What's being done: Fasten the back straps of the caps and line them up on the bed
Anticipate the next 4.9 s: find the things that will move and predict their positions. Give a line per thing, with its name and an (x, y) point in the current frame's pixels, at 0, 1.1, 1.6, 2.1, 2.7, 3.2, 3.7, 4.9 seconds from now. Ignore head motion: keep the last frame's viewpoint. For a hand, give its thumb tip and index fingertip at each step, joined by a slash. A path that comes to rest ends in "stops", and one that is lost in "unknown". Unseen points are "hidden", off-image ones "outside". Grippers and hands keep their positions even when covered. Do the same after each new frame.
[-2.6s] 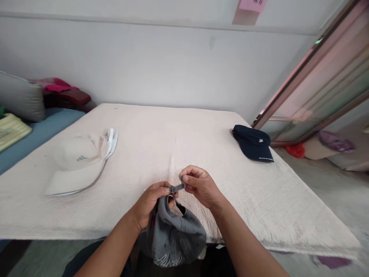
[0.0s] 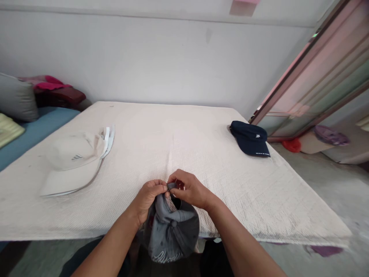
gray Always cap: (172, 228) (173, 228) (173, 229) (174, 228) (174, 227) (174, 225) (178, 227) (147, 177)
left hand: (168, 190)/(166, 189) (168, 191)/(166, 194) (169, 192)/(168, 193) (169, 189)/(165, 190) (168, 187)/(163, 189) (160, 183)/(161, 186) (168, 189)/(165, 190) (115, 159)/(120, 148)
right hand: (174, 191)/(170, 186) (173, 196)/(169, 189) (170, 198)/(171, 190) (173, 193)/(170, 187) (174, 191)/(170, 186) (178, 189)/(174, 184) (185, 182)/(181, 174) (191, 193)/(186, 185)

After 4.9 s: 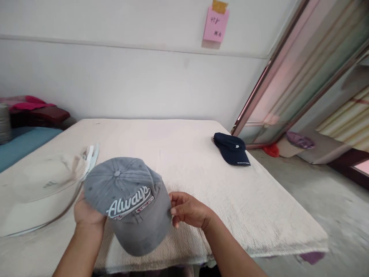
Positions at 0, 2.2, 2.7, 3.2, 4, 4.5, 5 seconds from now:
gray Always cap: (128, 200) (202, 149) stops
beige cap: (37, 191) (37, 191) (37, 191) (26, 181) (149, 193) (125, 248) (138, 261)
left hand: (95, 182)/(102, 169) (48, 226)/(37, 226) unknown

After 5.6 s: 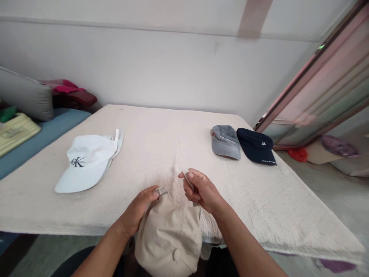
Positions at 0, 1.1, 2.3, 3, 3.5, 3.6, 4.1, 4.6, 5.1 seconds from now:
beige cap: (170, 235) (166, 237) (166, 238) (166, 240) stops
left hand: (161, 193)/(164, 196) (157, 198)/(164, 193) (162, 197)/(164, 195) (163, 197)/(164, 198) (163, 199)/(165, 199) (163, 199)/(165, 199) (164, 201)/(166, 201) stops
right hand: (189, 173)/(182, 177) (176, 187)/(181, 193) (174, 190)/(177, 196) (172, 195)/(174, 200) (172, 198)/(177, 203) (172, 199)/(177, 204) (170, 200)/(175, 204) (170, 197)/(171, 199) (167, 193)/(164, 195)

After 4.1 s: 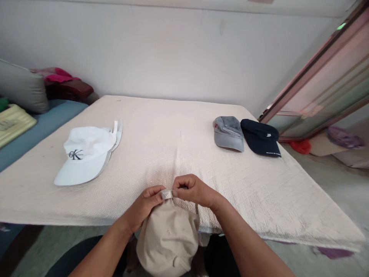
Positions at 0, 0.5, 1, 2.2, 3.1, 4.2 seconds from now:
right hand: (172, 193)/(177, 196) (171, 190)/(173, 192) (168, 186)/(165, 188) (171, 188)/(177, 194) (170, 193)/(167, 188) (172, 194)/(167, 188)

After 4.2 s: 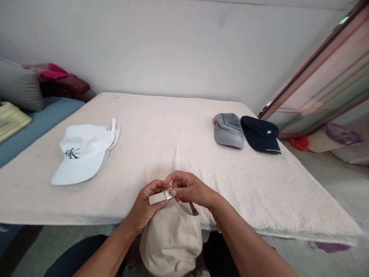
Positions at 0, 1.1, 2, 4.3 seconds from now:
beige cap: (171, 235) (172, 235) (172, 235) (144, 172)
left hand: (169, 197)/(168, 187) (168, 196)/(166, 187) (169, 194)/(171, 192) (117, 161)/(119, 152)
right hand: (171, 192)/(167, 186) (172, 190)/(173, 191) (168, 193)/(167, 190) (192, 173)/(188, 169)

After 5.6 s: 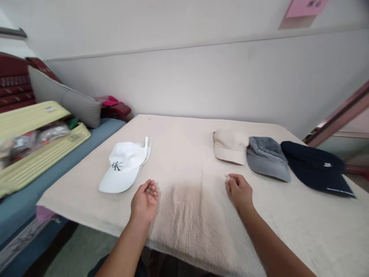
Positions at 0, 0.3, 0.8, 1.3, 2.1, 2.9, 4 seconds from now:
white CK cap: (123, 165) (123, 165) (122, 164) (122, 158) (207, 192) (186, 234) (197, 258)
left hand: (151, 183)/(150, 181) (109, 194)/(104, 194) (111, 188)/(109, 189) (123, 176)/(121, 172) (189, 205)/(196, 201) (174, 201)/(175, 202) (191, 213)/(193, 209)
right hand: (229, 178)/(229, 176) (225, 182)/(223, 181) (226, 182)/(223, 179) (227, 181)/(224, 180) (232, 187)/(221, 173) (231, 215)/(214, 207) (210, 204)/(211, 217)

